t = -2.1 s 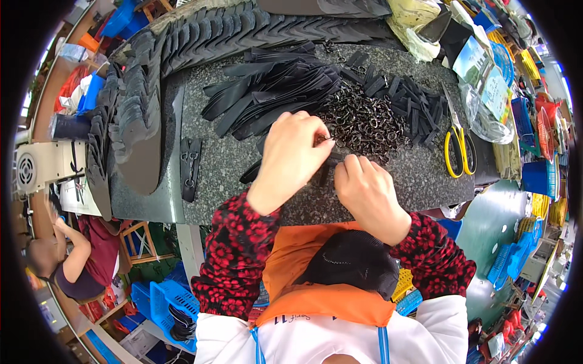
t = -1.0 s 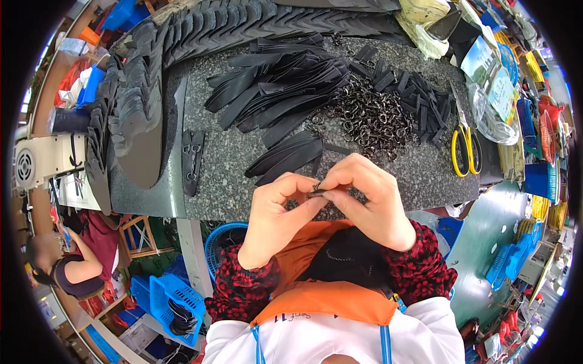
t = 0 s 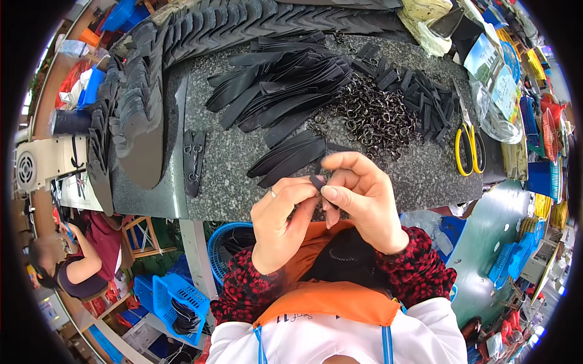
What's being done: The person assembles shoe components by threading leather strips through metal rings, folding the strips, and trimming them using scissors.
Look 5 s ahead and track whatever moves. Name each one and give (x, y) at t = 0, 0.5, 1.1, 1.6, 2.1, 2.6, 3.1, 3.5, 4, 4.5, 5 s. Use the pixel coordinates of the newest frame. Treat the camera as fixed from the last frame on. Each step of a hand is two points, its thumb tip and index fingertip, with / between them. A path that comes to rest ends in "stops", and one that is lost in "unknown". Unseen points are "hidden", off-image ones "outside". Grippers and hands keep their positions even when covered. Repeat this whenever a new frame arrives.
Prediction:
metal double-ring buckle: (312, 187) hidden hidden hidden hidden hidden hidden hidden (279, 193) (300, 198) (305, 202)
short black leather strip: (318, 183) (321, 192) (330, 192) (338, 211) (328, 192) (326, 193) (327, 184) hidden hidden hidden hidden
long black leather piece: (291, 164) (291, 164) (291, 164) (316, 172) (320, 186) (312, 197) (312, 195) (319, 211) (291, 191) (308, 183) (308, 179)
short black leather strip: (334, 169) (334, 169) (334, 169) (334, 169) (334, 169) (334, 169) (334, 169) (334, 169) (330, 182) (309, 224) (315, 211)
left hand: (314, 196)/(315, 188) (315, 203)/(320, 196) (326, 202)/(327, 190) (312, 177)/(307, 167) (321, 199)/(323, 185) (320, 199)/(315, 188) (320, 196)/(319, 186) (317, 209)/(315, 190) (283, 205)/(274, 186) (300, 204)/(294, 190) (299, 204)/(300, 196)
right hand: (329, 182)/(325, 177) (331, 194)/(326, 187) (339, 195)/(339, 188) (343, 210)/(344, 203) (333, 192)/(336, 183) (333, 199)/(328, 186) (329, 205)/(335, 184) (337, 222)/(343, 215) (340, 189)/(339, 173) (315, 230)/(317, 228) (313, 198)/(311, 187)

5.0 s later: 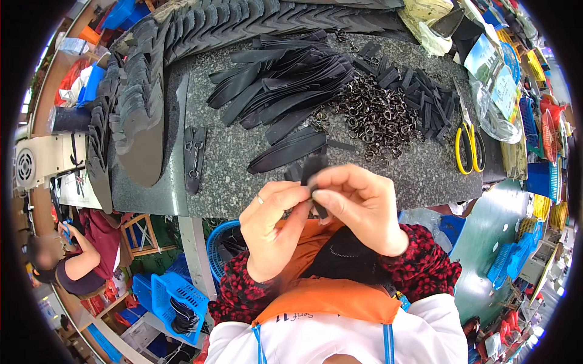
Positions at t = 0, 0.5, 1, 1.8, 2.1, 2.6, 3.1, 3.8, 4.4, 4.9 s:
yellow-handled scissors: (467, 133) (467, 133) (467, 133) (467, 133) (467, 133) (467, 133) (467, 133) (475, 166) (396, 241) (400, 240)
metal double-ring buckle: (307, 198) (312, 202) (318, 207) hidden hidden (321, 205) hidden hidden hidden hidden
long black leather piece: (312, 175) (313, 212) (315, 193) (307, 198) (311, 199) (322, 206) (329, 195) (315, 190) (309, 213) (312, 212)
short black leather strip: (318, 207) (311, 193) (318, 203) (310, 195) (316, 195) (341, 188) (335, 186) hidden hidden hidden
left hand: (302, 200)/(303, 193) (307, 203)/(314, 194) (310, 205)/(318, 187) (310, 204)/(315, 192) (312, 193)/(314, 182) (308, 201)/(320, 192) (318, 202)/(320, 190) (316, 194)/(321, 193) (307, 212)/(297, 222) (309, 212)/(301, 223)
right hand: (316, 194)/(313, 183) (321, 196)/(316, 187) (331, 201)/(333, 195) (319, 206)/(319, 191) (321, 212)/(320, 202) (348, 178)/(345, 172) (330, 205)/(333, 188) (459, 184)/(469, 149) (398, 266)/(380, 237) (404, 267)/(383, 230)

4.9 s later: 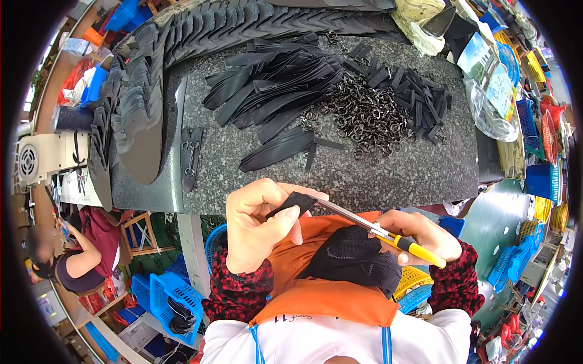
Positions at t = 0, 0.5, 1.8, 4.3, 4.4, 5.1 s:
yellow-handled scissors: (384, 236) (403, 209) (466, 143) stops
long black leather piece: (291, 205) (245, 162) (199, 154) stops
metal double-ring buckle: hidden hidden (360, 174) (330, 173) (333, 172) (333, 187)
short black leather strip: (330, 144) (330, 144) (368, 179) (342, 185) (346, 185) (339, 185)
left hand: (293, 207)/(286, 217) (242, 171)/(245, 172) (353, 182)/(353, 174) (325, 183)/(324, 174) (324, 184)/(324, 176) (334, 194)/(337, 179)
right hand: (392, 265)/(372, 228) (399, 236)/(398, 204) (370, 191)/(373, 171) (356, 199)/(358, 226) (361, 197)/(366, 226) (358, 192)/(353, 213)

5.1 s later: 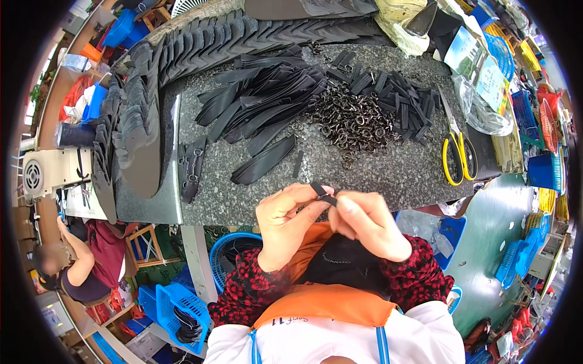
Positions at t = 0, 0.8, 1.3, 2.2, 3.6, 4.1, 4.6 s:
metal double-ring buckle: (320, 196) (326, 203) (353, 188) (337, 207) hidden (349, 192) (318, 196)
short black leather strip: (324, 194) (332, 199) (347, 188) (335, 201) hidden hidden hidden
long black leather piece: (264, 162) (264, 162) (279, 153) (327, 192) (331, 196) (344, 179) (328, 196)
left hand: (321, 203)/(323, 188) (326, 211)/(332, 203) (276, 159)/(274, 146) (326, 201)/(327, 191) (326, 202)/(327, 194) (310, 193)/(309, 186) (316, 203)/(312, 194)
right hand: (340, 200)/(339, 221) (339, 203)/(339, 195) (355, 190)/(359, 184) (340, 192)/(344, 181) (338, 200)/(346, 190) (349, 203)/(351, 198) (331, 204)/(340, 201)

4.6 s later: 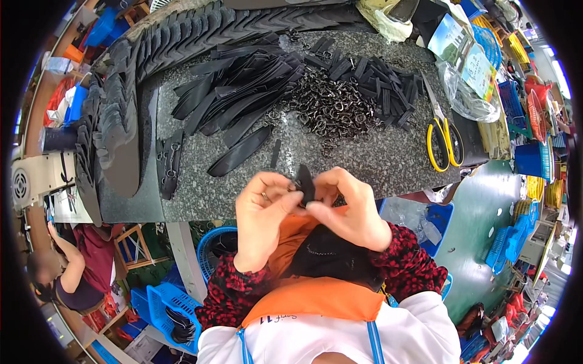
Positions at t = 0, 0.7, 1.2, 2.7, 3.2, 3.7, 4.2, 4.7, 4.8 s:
metal double-ring buckle: (295, 186) (245, 191) (254, 190) (282, 203) (278, 201) (275, 200) (302, 201) hidden hidden
long black leather piece: (306, 186) (238, 184) (237, 183) (274, 183) (288, 182) (290, 203) (322, 212) (311, 205) (300, 198)
short black leather strip: (275, 153) (278, 168) (262, 195) (286, 193) hidden hidden hidden hidden hidden
left hand: (294, 194)/(290, 184) (250, 200)/(245, 192) (256, 199)/(246, 190) (269, 192)/(275, 177) (268, 199)/(264, 185) (266, 185)/(262, 184) (279, 181)/(278, 177) (264, 187)/(267, 182) (269, 192)/(274, 189)
right hand: (309, 194)/(319, 191) (290, 164)/(292, 159) (270, 198)/(285, 191) (297, 190)/(297, 184) (288, 195)/(294, 190) (283, 227)/(294, 217) (305, 184)/(299, 178) (289, 201)/(300, 178) (284, 200)/(292, 186)

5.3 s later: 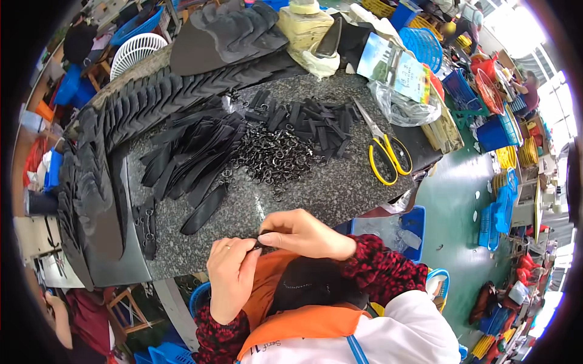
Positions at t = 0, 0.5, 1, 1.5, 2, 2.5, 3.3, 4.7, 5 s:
metal double-ring buckle: hidden hidden (139, 222) (142, 227) (146, 233) stops
long black leather piece: (261, 244) (208, 248) (138, 227) (145, 232) stops
bunch of short black leather strips: hidden (356, 106) (356, 99) (282, 210) (269, 223) (261, 214) (280, 209) (272, 222) (269, 226)
left hand: (250, 250)/(250, 244) (229, 252)/(209, 231) (155, 229)/(147, 219) (158, 235)/(147, 227) (263, 229)/(269, 226) (254, 222)/(262, 219) (243, 227)/(241, 221) (252, 227)/(255, 217) (252, 229)/(255, 219)
right hand: (262, 241)/(262, 238) (354, 110)/(358, 100) (359, 103)/(357, 94) (285, 215)/(281, 204) (273, 226)/(268, 215) (269, 216)/(265, 206) (275, 213)/(273, 204) (266, 223)/(260, 212) (267, 228)/(258, 217)

